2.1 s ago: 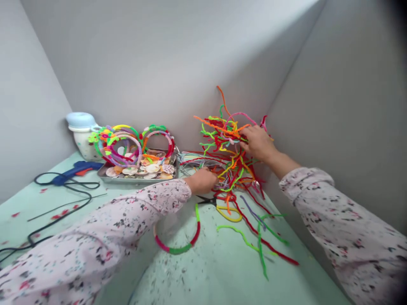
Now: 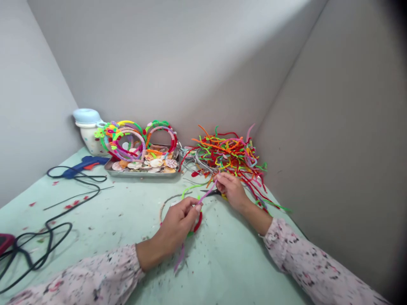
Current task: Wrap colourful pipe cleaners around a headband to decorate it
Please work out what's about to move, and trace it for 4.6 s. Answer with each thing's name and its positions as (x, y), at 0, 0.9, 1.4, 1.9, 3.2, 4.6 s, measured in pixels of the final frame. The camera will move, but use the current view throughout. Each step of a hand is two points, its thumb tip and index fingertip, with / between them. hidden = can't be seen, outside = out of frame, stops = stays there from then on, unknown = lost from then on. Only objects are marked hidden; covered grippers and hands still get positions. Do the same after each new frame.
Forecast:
purple pipe cleaner: (196, 206) (201, 209) (201, 213) (204, 217) (201, 213) (205, 208)
left hand: (201, 206)/(203, 210) (202, 212)/(201, 223) (202, 213)/(202, 225) (205, 217)/(202, 228) (202, 213)/(205, 221) (204, 211)/(205, 218)
right hand: (218, 175)/(216, 180) (225, 179)/(226, 182) (225, 179)/(225, 182) (225, 179)/(228, 185) (215, 185)/(211, 190) (216, 182)/(213, 188)

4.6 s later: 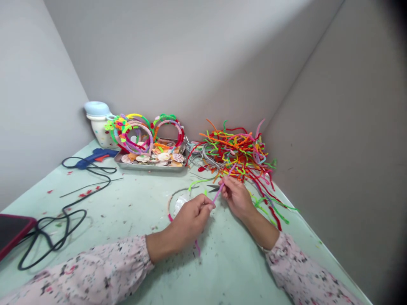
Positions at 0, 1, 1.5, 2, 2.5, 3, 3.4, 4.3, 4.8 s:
purple pipe cleaner: (213, 202) (225, 185) (234, 176) (230, 170) (231, 173) (229, 173) (233, 173) (237, 179) (235, 175)
left hand: (212, 205)/(213, 211) (216, 209)/(216, 217) (215, 208)/(213, 215) (213, 208)/(212, 219) (210, 202)/(219, 213) (213, 210)/(217, 220) (209, 200)/(212, 206) (212, 203)/(208, 211) (216, 207)/(211, 215)
right hand: (224, 176)/(221, 183) (227, 176)/(223, 182) (233, 175)/(227, 180) (219, 185)/(217, 192) (223, 184)/(219, 189) (221, 185)/(219, 191) (223, 182)/(223, 188) (226, 179)/(220, 186) (225, 178)/(223, 188)

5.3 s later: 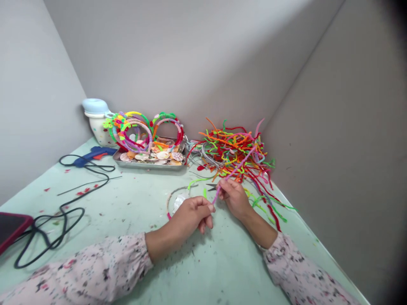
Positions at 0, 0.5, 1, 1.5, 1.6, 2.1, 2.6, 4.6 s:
purple pipe cleaner: (233, 173) (202, 161) (228, 163) (232, 166) (232, 166) (232, 170) (232, 170) (232, 180)
left hand: (216, 206)/(213, 213) (205, 189)/(203, 193) (213, 204)/(211, 207) (212, 206)/(209, 211) (211, 205)/(207, 210) (212, 204)/(210, 209) (210, 207)/(209, 213) (210, 212)/(211, 217)
right hand: (221, 180)/(218, 189) (221, 175)/(214, 175) (213, 187)/(209, 192) (219, 182)/(215, 191) (220, 182)/(215, 190) (221, 180)/(217, 186) (228, 175)/(224, 180) (238, 169)/(238, 176)

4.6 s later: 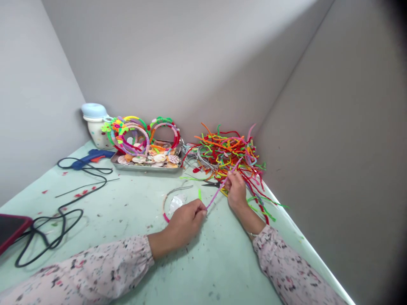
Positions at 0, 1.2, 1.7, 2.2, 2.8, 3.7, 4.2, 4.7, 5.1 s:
purple pipe cleaner: (225, 182) (229, 188) (234, 190) (234, 183) (227, 163) (224, 161) (219, 164) (217, 161) (210, 159)
partly wrapped headband: (167, 219) (167, 219) (167, 219) (167, 219) (167, 219) (194, 240) (192, 246) (188, 248) (186, 250)
left hand: (204, 212)/(204, 217) (203, 210)/(206, 216) (205, 214)/(207, 220) (203, 203)/(206, 209) (186, 177)/(187, 182) (197, 194)/(194, 194) (198, 198)/(199, 194) (199, 199)/(200, 201) (200, 200)/(199, 204)
right hand: (230, 172)/(231, 178) (247, 167)/(247, 174) (259, 163)/(258, 171) (260, 160)/(249, 165) (214, 178)/(210, 185) (210, 181)/(210, 184) (202, 188)/(202, 189) (202, 189)/(202, 193) (201, 189)/(200, 193)

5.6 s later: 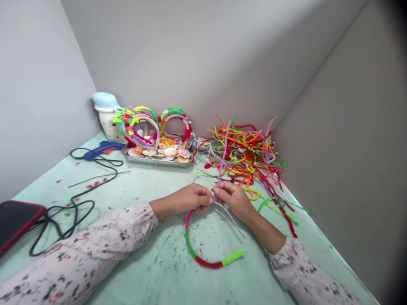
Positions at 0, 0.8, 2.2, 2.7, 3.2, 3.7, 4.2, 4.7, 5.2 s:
purple pipe cleaner: (225, 155) (228, 156) (227, 149) (226, 149) (233, 156) (232, 154) (229, 157) (235, 156) (237, 154)
partly wrapped headband: (195, 257) (194, 254) (194, 253) (194, 252) (193, 251) (193, 249) (190, 247) (190, 243) (193, 244)

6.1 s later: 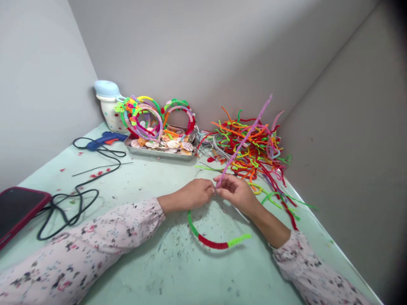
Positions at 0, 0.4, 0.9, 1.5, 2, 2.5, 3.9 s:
purple pipe cleaner: (244, 141) (269, 146) (272, 180) (282, 163) (290, 194) (284, 165) (256, 158)
partly wrapped headband: (199, 237) (201, 233) (200, 232) (207, 241) stops

